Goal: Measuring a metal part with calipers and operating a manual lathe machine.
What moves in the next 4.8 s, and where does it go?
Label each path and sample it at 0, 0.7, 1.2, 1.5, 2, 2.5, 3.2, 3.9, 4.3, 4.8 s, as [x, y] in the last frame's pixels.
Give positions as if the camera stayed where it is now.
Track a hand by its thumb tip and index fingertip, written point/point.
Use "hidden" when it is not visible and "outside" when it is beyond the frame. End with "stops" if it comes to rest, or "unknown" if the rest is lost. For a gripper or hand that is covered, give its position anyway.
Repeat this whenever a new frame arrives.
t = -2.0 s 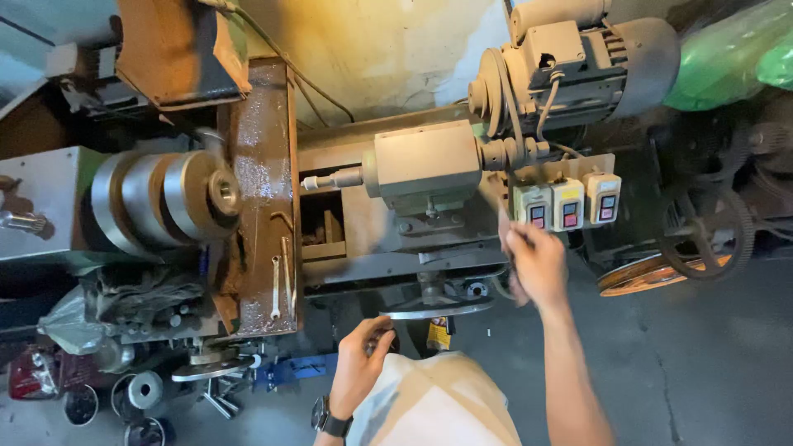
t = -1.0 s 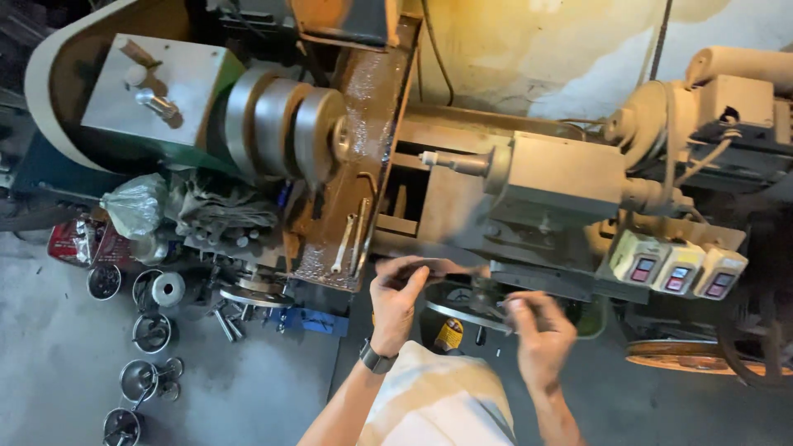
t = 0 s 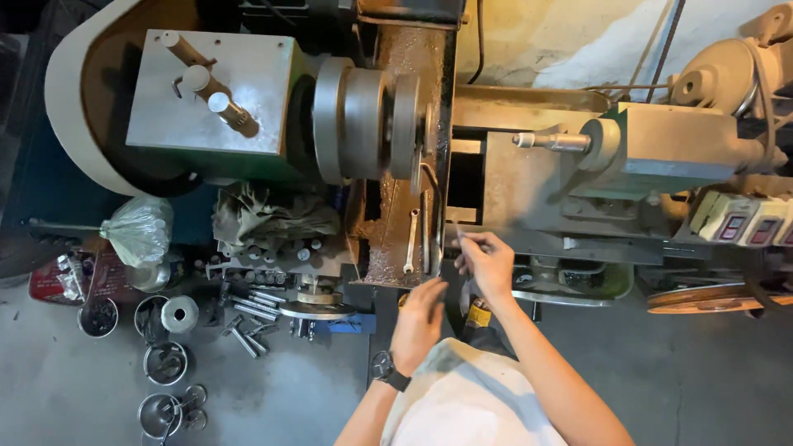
flat brownish abrasive strip: [466, 266] [432, 211] [484, 210] [491, 191] [451, 157] [460, 151] [467, 159] [475, 166] stops
left hand: [441, 306]/[444, 285] [399, 301]/[398, 286] [338, 190]/[335, 180] [302, 109]/[258, 88] [313, 95]/[262, 65] [305, 97]/[254, 70] [319, 90]/[271, 65] [320, 92]/[268, 70] stops
right hand: [466, 238]/[464, 236] [426, 234]/[428, 230] [475, 188]/[463, 188] [474, 166]/[462, 165] [452, 162]/[444, 145] [467, 160]/[447, 135] [464, 163]/[435, 145] stops

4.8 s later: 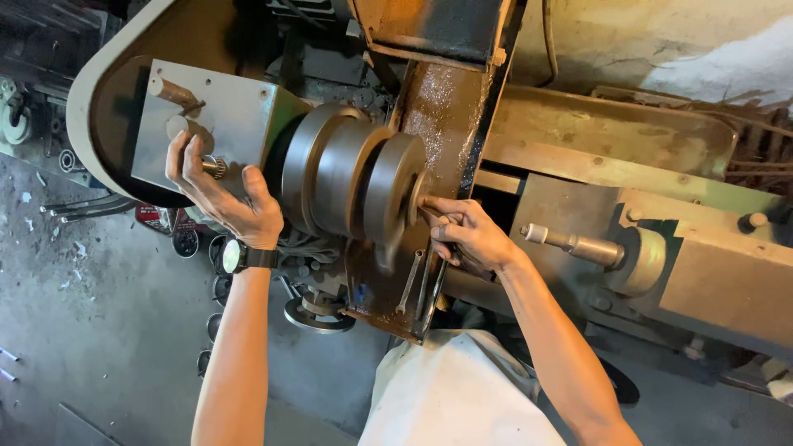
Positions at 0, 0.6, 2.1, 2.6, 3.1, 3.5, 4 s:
right hand: [432, 232]/[414, 205] [430, 231]/[411, 206] [433, 234]/[434, 227] [431, 237]/[437, 230] [432, 240]/[432, 231] [433, 239]/[417, 214] [435, 241]/[417, 210]

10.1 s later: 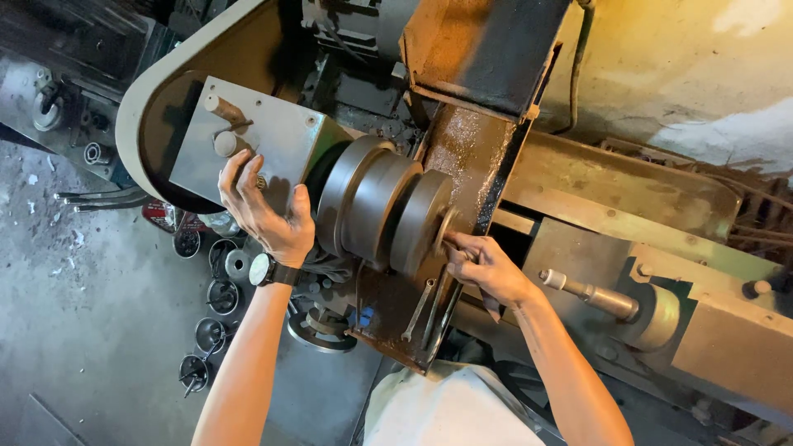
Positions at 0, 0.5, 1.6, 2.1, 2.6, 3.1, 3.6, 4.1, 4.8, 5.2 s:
flat brownish abrasive strip: [475, 268] [475, 268] [476, 265] [493, 291] [502, 293] [472, 251] [458, 250] [464, 256] stops
right hand: [454, 270]/[439, 235] [454, 268]/[441, 249] [458, 267]/[438, 235] [491, 280]/[480, 263] [499, 277]/[490, 271] [474, 253]/[464, 242] [462, 258]/[454, 237] [466, 271]/[446, 233] [464, 265]/[444, 236] [461, 265]/[451, 256]

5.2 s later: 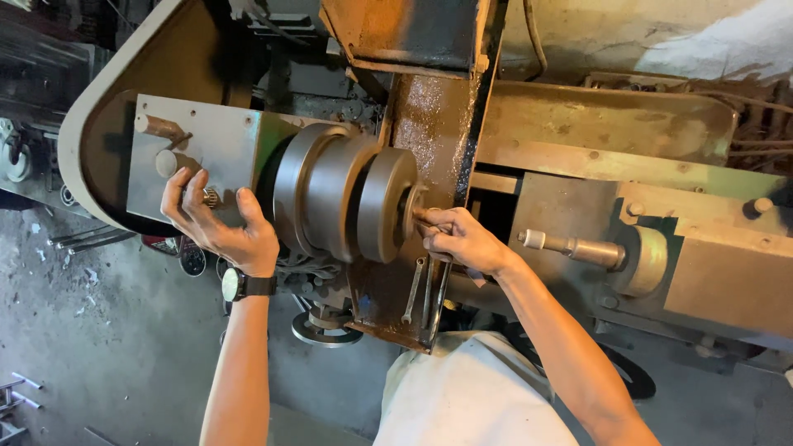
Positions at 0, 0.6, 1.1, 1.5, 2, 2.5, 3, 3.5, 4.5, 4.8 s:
flat brownish abrasive strip: [436, 233] [441, 235] [440, 235] [439, 238] [440, 240] [437, 238] [437, 236] [439, 235] [533, 269] [743, 360]
left hand: [240, 186]/[206, 174] [238, 184]/[203, 172] [237, 186]/[202, 175] [240, 190]/[204, 178] [238, 192]/[201, 179] [237, 189]/[198, 180] [237, 190]/[203, 176] [239, 186]/[202, 176] [314, 368]/[292, 338] [470, 357]/[474, 329]
right hand: [429, 242]/[419, 235] [430, 242]/[412, 232] [427, 244]/[432, 241] [427, 248]/[407, 220] [432, 249]/[410, 221] [427, 249]/[428, 244] [427, 246]/[417, 236] [428, 247]/[418, 238] [547, 294]/[545, 280] [741, 389]/[740, 387]

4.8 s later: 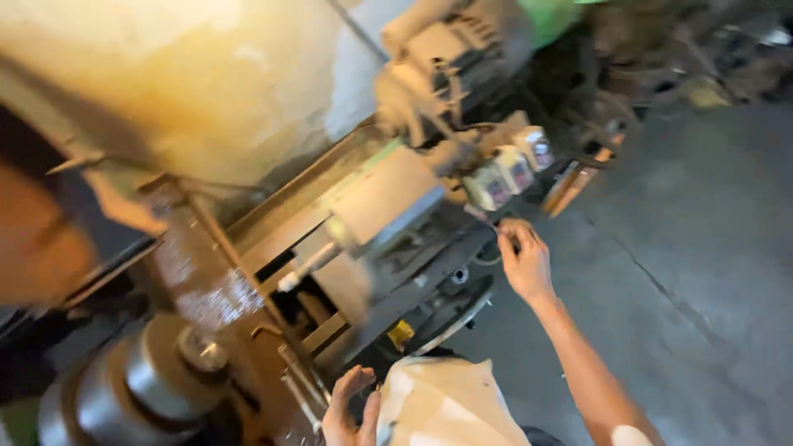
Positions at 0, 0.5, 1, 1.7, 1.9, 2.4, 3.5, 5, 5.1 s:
flat brownish abrasive strip: [486, 219] [487, 183] hidden hidden hidden hidden hidden hidden hidden
dirty grey-brown rag: hidden hidden hidden outside outside outside outside [254, 342] [256, 343]
left hand: [372, 392]/[355, 370] [368, 389]/[349, 368] [345, 412]/[326, 394] outside outside outside outside [230, 438]/[218, 428] [247, 437]/[239, 428]
right hand: [501, 235]/[503, 233] [501, 201]/[501, 201] [454, 210]/[466, 212] outside/[335, 429] [374, 421]/[354, 403] outside [568, 408]/[522, 425] [228, 340]/[207, 317] [229, 340]/[207, 317]

